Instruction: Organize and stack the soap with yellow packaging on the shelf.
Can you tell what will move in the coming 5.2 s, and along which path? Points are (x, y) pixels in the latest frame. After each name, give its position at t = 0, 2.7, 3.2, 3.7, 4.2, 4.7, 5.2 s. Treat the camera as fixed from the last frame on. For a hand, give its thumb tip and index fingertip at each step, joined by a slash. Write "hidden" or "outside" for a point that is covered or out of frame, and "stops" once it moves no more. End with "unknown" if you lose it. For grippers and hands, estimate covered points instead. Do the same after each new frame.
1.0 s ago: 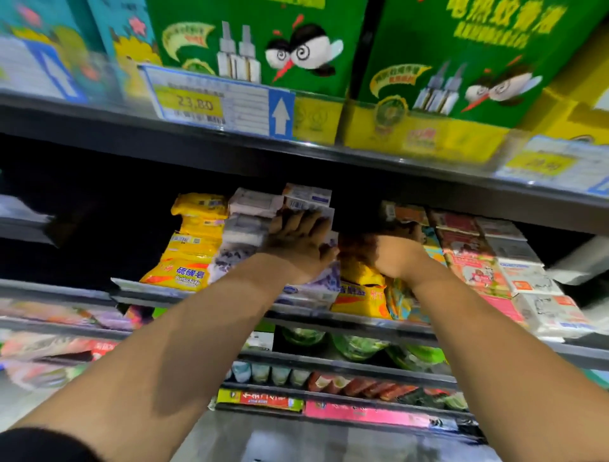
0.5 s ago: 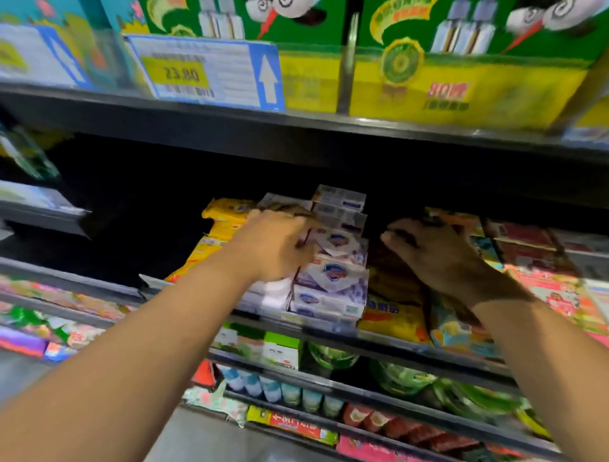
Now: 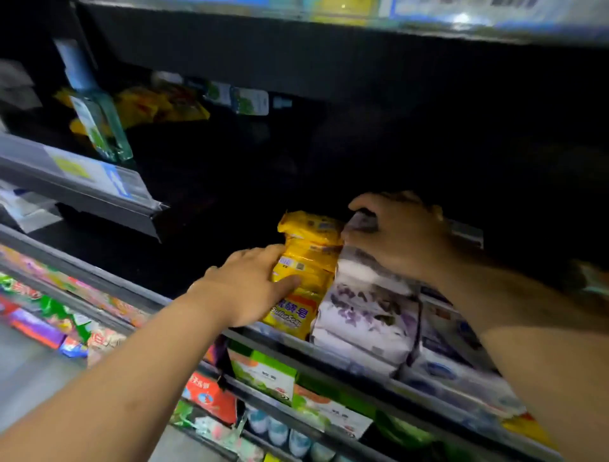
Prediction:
yellow soap packet: (310, 227) (529, 280) (543, 295) hidden hidden hidden hidden
yellow soap packet: (312, 252) (457, 271) (497, 279) (530, 285) (534, 292) (523, 280) (523, 280)
left hand: (301, 276)/(288, 245) (474, 307)/(455, 245) unknown
right hand: (338, 228)/(345, 201) (523, 292)/(535, 270) (603, 319)/outside (603, 327)/outside outside (538, 287)/(537, 279) (310, 246)/(307, 222)

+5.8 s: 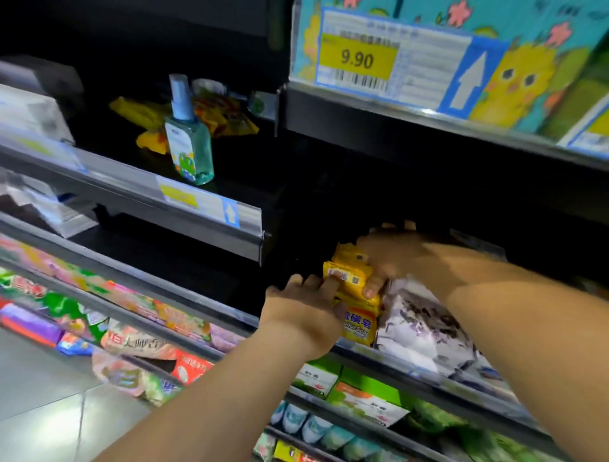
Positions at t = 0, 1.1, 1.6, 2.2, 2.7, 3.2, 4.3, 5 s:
yellow soap packet: (350, 276) (458, 311) (463, 320) outside outside (595, 312) (542, 295) (542, 295)
yellow soap packet: hidden (360, 288) (363, 287) (527, 289) (600, 363) (595, 373) (584, 359) (584, 359)
left hand: (343, 299)/(334, 276) (365, 306)/(357, 258) (356, 285)/(360, 272) (534, 314)/(515, 268) outside/(601, 331) (608, 380)/(589, 347) outside/(565, 363) (414, 315)/(403, 282)
right hand: (364, 303)/(361, 261) (450, 328)/(477, 293) (466, 338)/(486, 303) outside outside outside (595, 351)/(574, 318) (480, 324)/(472, 285)

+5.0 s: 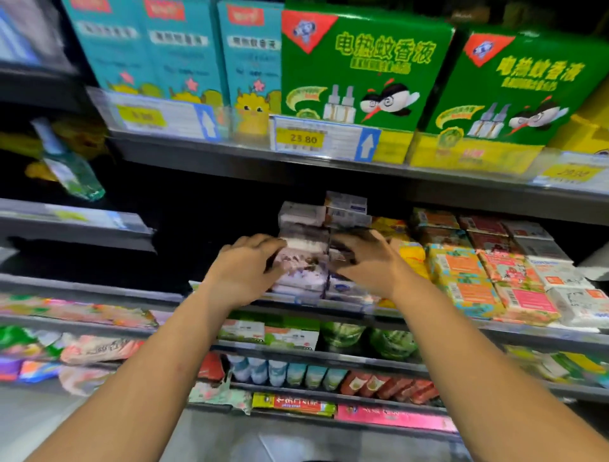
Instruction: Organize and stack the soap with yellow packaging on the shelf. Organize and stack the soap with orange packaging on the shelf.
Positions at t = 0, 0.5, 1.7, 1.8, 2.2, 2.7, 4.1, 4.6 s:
yellow soap packet: (248, 278) (251, 279) (307, 249) (336, 255) (422, 291) (419, 292) (397, 286) (397, 286)
orange and blue soap box: (472, 297) (472, 297) (472, 297) (472, 297) (472, 297) (468, 298) (577, 302) (566, 311)
left hand: (283, 263)/(280, 241) (248, 282)/(247, 267) (312, 263)/(300, 240) (335, 267)/(324, 241) (427, 305)/(410, 276) (424, 299)/(405, 279) (579, 324)/(568, 277) (571, 311)/(539, 276)
right hand: (321, 258)/(325, 232) (301, 266)/(306, 236) (375, 269)/(377, 263) (405, 273)/(405, 270) (478, 306)/(477, 287) (474, 311)/(479, 281) (605, 302)/(576, 289) (589, 297)/(584, 281)

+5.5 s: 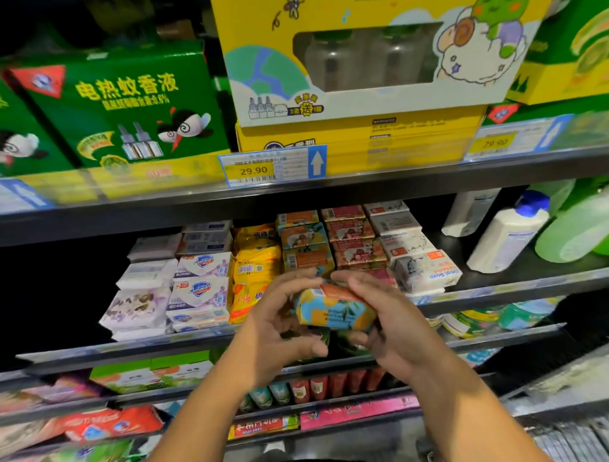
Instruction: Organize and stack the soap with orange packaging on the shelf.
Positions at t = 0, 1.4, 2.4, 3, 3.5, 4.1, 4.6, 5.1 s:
orange and blue soap box: (332, 307) (289, 302) (249, 287) (293, 263) (592, 359) outside outside outside
left hand: (331, 331)/(323, 280) (313, 343)/(290, 275) (231, 268)/(246, 267) (290, 274)/(283, 228) (559, 339)/(566, 338) (546, 436)/(529, 406) (521, 430)/(519, 410) (517, 428)/(520, 411)
right hand: (344, 281)/(329, 277) (285, 335)/(306, 270) (265, 282)/(280, 267) (308, 297)/(318, 249) (578, 396)/(583, 348) outside outside outside

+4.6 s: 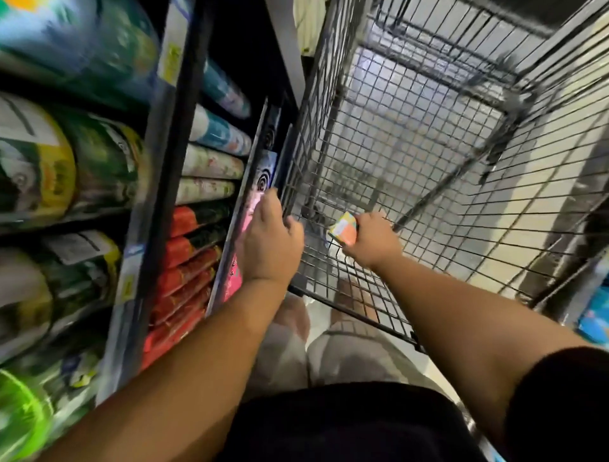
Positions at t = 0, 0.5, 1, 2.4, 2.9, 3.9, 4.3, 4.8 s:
orange and blue soap box: (344, 230) (324, 236) (327, 243) hidden hidden hidden hidden hidden
left hand: (288, 222)/(272, 196) (284, 222)/(273, 195) (277, 219)/(270, 192) outside outside unknown
right hand: (342, 250)/(354, 223) (336, 242)/(331, 223) (365, 269)/(370, 260) outside outside unknown

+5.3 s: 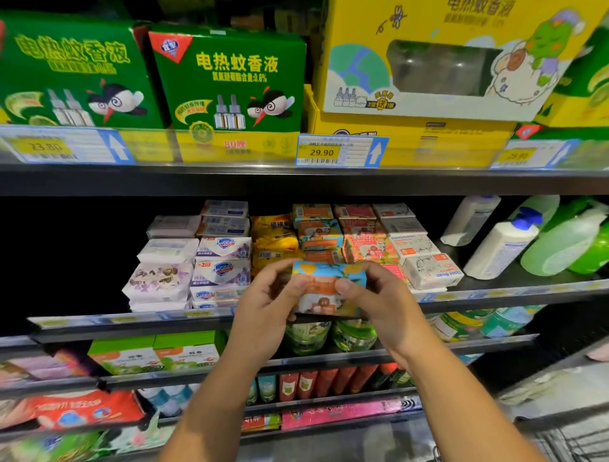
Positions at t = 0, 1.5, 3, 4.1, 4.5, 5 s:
orange and blue soap box: (328, 288) (322, 294) (307, 293) (330, 264) (311, 260) (126, 252)
left hand: (301, 277)/(304, 259) (305, 291)/(291, 257) (309, 329)/(280, 271) (320, 248)/(308, 257) (327, 280)/(302, 244) (128, 278)/(116, 244)
right hand: (337, 284)/(336, 272) (338, 290)/(334, 277) (298, 321)/(314, 261) (357, 232)/(333, 244) (316, 263)/(320, 239) (204, 264)/(208, 250)

